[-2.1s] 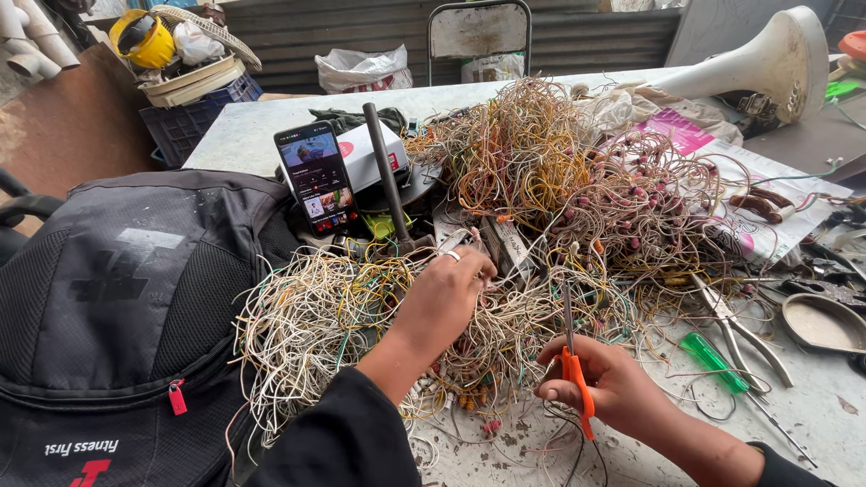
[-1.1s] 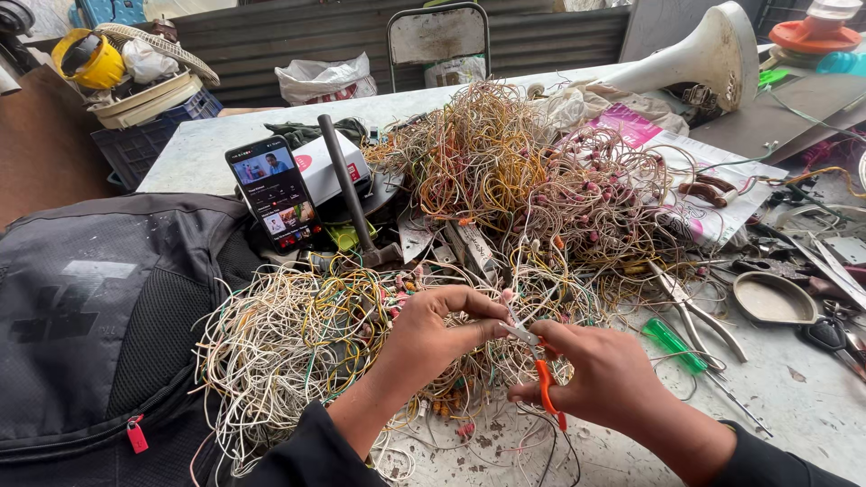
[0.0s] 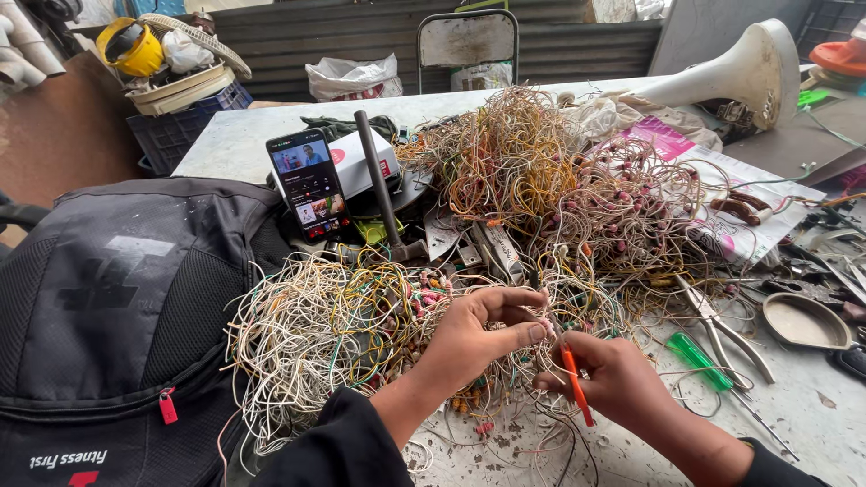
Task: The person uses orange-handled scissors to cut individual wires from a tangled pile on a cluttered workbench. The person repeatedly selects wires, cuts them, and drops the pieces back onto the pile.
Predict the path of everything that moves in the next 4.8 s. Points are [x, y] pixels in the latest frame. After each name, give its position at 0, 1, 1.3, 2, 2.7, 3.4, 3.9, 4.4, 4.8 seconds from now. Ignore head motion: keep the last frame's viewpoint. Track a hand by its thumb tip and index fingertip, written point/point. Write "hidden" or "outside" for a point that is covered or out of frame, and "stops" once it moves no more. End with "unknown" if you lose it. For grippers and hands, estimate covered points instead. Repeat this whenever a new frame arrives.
orange-handled scissors: [568, 361] [595, 351] [588, 356] [581, 365] [598, 354] [572, 382] [584, 369] [573, 381] [577, 379]
thin pale wire with pink connectors: [547, 319] [549, 313] [564, 337] [566, 350] [550, 340] [541, 343] [548, 347] [557, 362] [549, 359]
left hand: [540, 329]/[545, 301] [537, 323]/[537, 315] [559, 346]/[562, 332] [562, 358]/[562, 343] [528, 345]/[538, 336] [534, 351]/[533, 333] [540, 360]/[540, 345] [551, 377]/[547, 361] [537, 365]/[539, 353]
right hand: [540, 386]/[572, 376] [561, 374]/[567, 322] [558, 375]/[556, 359] [553, 378]/[549, 368] [567, 359]/[576, 347] [541, 393]/[542, 341] [552, 382]/[550, 344] [545, 389]/[550, 362] [545, 381]/[556, 363]

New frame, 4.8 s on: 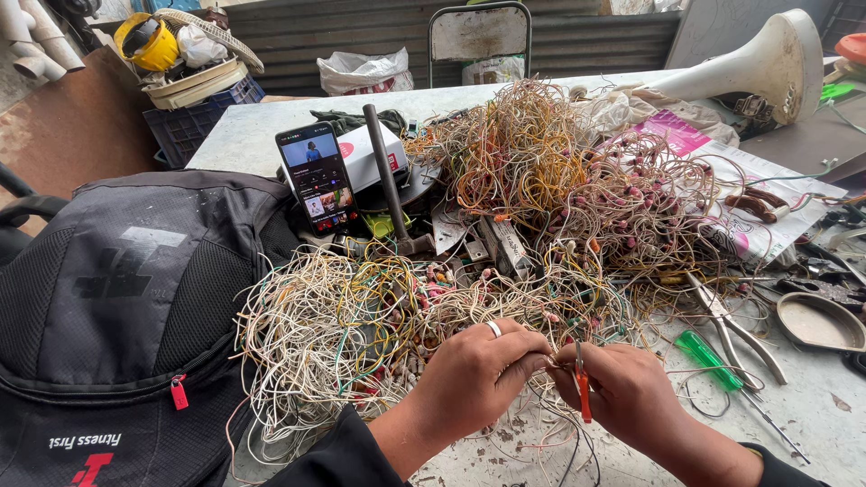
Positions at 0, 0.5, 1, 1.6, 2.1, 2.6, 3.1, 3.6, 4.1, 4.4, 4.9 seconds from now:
orange-handled scissors: [582, 377] [593, 361] [559, 409] [560, 387] [566, 386] [560, 389] [560, 393] [563, 389] [564, 375] [596, 331] [656, 319]
thin pale wire with pink connectors: [553, 357] [558, 354] [521, 301] [537, 315] [472, 278] [537, 328] [542, 328] [544, 339] [544, 332] [523, 330] hidden
left hand: [540, 363]/[543, 350] [538, 368]/[551, 350] [506, 315]/[506, 304] [516, 327]/[516, 314] [447, 280]/[450, 269] [514, 328]/[519, 315] [509, 330]/[514, 317] [530, 348]/[535, 335] [529, 342]/[536, 330] [487, 301]/[491, 290] [494, 337]/[499, 317]
right hand: [549, 379]/[561, 361] [559, 368]/[564, 348] [531, 452]/[548, 385] [529, 428]/[554, 383] [536, 421]/[554, 381] [535, 440]/[542, 381] [532, 443]/[547, 386] [535, 436]/[549, 383] [534, 404]/[561, 391] [565, 343]/[557, 334] [626, 340]/[601, 290]

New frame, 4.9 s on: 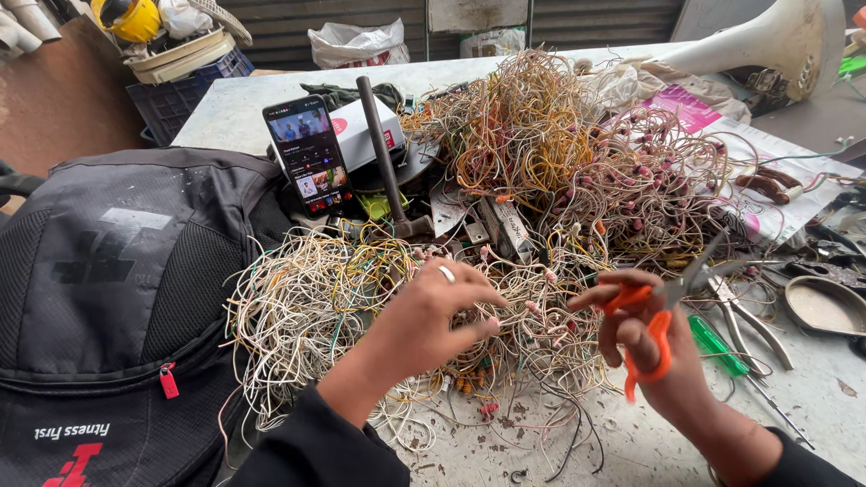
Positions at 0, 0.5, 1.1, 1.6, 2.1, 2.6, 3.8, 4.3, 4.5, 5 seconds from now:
orange-handled scissors: [659, 308] [565, 386] [561, 369] [563, 368] [559, 381] [557, 371] [624, 373] [593, 368] [599, 358] [591, 376]
thin white wire with pink connectors: hidden [525, 305] [533, 323] [532, 322] [535, 336] [536, 329] [547, 332] [551, 345] [554, 352] [554, 356]
left hand: [491, 328]/[496, 306] [502, 308]/[499, 295] [516, 327]/[521, 307] [513, 323]/[513, 279] [525, 340]/[524, 293] [523, 334]/[524, 291] [533, 332]/[529, 317] [542, 353]/[542, 338] [545, 363]/[543, 345] [548, 359]/[545, 351]
right hand: [628, 331]/[602, 279] [533, 422]/[528, 352] [528, 404]/[548, 329] [526, 402]/[555, 338] [531, 424]/[553, 356] [529, 409]/[561, 366] [563, 389]/[573, 339] [560, 375]/[557, 331] [561, 372]/[557, 332] [555, 374]/[558, 349]

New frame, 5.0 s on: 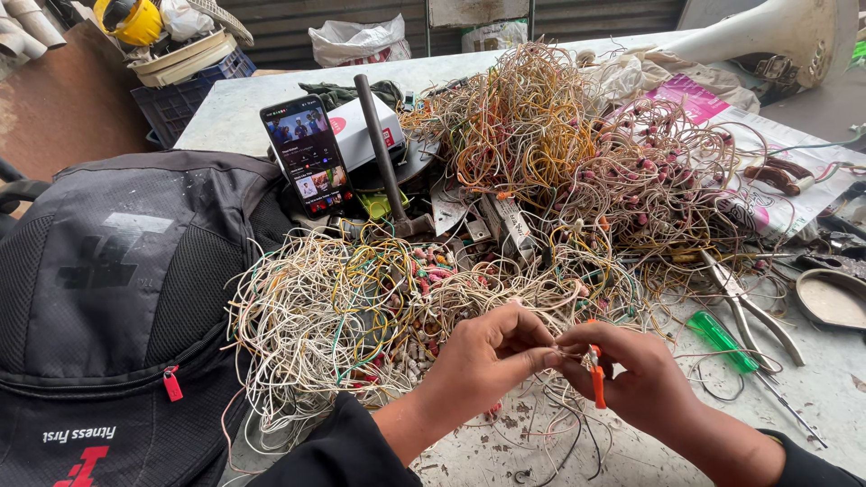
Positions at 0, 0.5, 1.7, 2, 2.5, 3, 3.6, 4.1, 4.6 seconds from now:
orange-handled scissors: [597, 372] [602, 373] [601, 372] [617, 350] [651, 320] [590, 367] [614, 353] [629, 337] [567, 394]
thin white wire with pink connectors: [559, 352] [556, 345] [556, 349] [560, 345] [552, 324] [558, 342] [559, 330] [560, 321] [537, 292]
left hand: [552, 355]/[549, 347] [545, 350]/[550, 341] [540, 362]/[553, 346] [543, 361]/[549, 346] [527, 343]/[526, 324] [545, 352]/[548, 335] [544, 341]/[544, 321] [534, 334]/[542, 315] [506, 307]/[508, 297]
right hand: [560, 370]/[563, 345] [566, 370]/[564, 344] [562, 369]/[574, 352] [575, 354]/[583, 340] [599, 324]/[606, 286] [584, 375]/[571, 341] [579, 345]/[583, 327] [590, 337]/[597, 304] [530, 435]/[561, 380]

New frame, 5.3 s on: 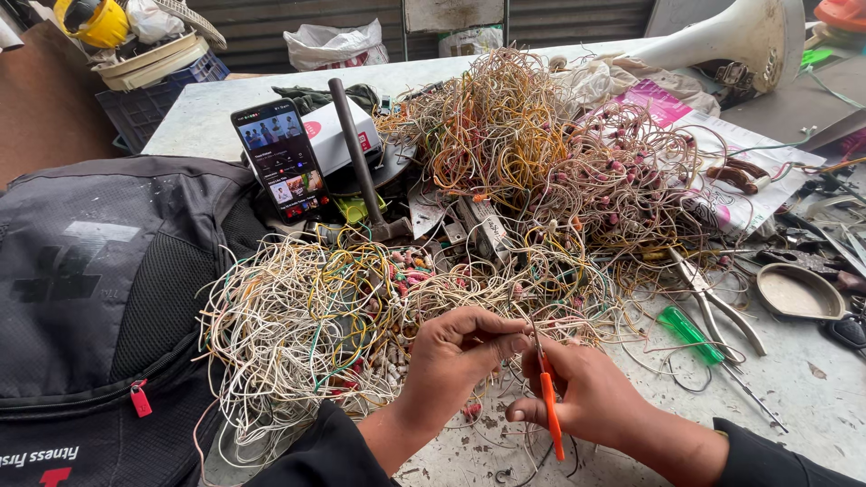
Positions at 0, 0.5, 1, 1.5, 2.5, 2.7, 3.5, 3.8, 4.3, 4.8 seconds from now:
orange-handled scissors: [547, 381] [561, 346] [629, 293] [601, 349] [566, 367] [567, 379] [562, 387] [560, 392] [595, 400] [598, 363]
looped pinkish-white wire: hidden hidden hidden [537, 319] [539, 334] [546, 331] [524, 317] [550, 326] [515, 315] [526, 327]
left hand: [518, 344]/[522, 329] [505, 324]/[508, 313] [441, 276]/[447, 258] [513, 327]/[531, 312] [514, 335]/[511, 304] [520, 352]/[518, 323] [509, 320]/[514, 305] [520, 334]/[526, 317] [506, 319]/[510, 302] [518, 335]/[516, 297]
right hand: [509, 420]/[543, 379] [526, 362]/[520, 346] [572, 295]/[579, 267] [552, 344]/[556, 321] [533, 361]/[531, 333] [528, 371]/[527, 349] [522, 395]/[516, 322] [521, 404]/[514, 325] [533, 378]/[531, 338] [546, 365]/[542, 309]

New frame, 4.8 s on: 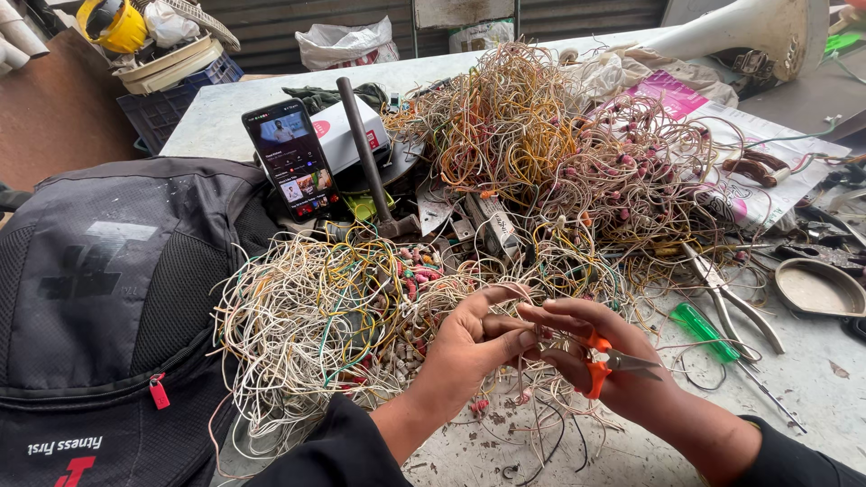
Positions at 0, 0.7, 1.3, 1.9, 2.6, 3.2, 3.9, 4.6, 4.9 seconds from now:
orange-handled scissors: [606, 361] [635, 329] [564, 370] [562, 368] [559, 374] [559, 373] [596, 338] [587, 376] [557, 400]
looped pinkish-white wire: [533, 325] [529, 345] [515, 311] [532, 326] [544, 330] [517, 315] [456, 309] [472, 320] [504, 323]
left hand: [524, 333]/[523, 295] [518, 329]/[509, 292] [494, 307]/[503, 291] [510, 325]/[518, 310] [521, 341]/[528, 325] [508, 316]/[515, 306] [472, 296]/[482, 286] [484, 303]/[486, 283] [499, 316]/[496, 305]
right hand: [553, 363]/[549, 307] [578, 327]/[590, 283] [528, 407]/[564, 347] [524, 405]/[545, 317] [525, 412]/[546, 332] [530, 398]/[535, 389] [551, 344]/[556, 298] [544, 408]/[564, 365] [533, 449]/[553, 409]

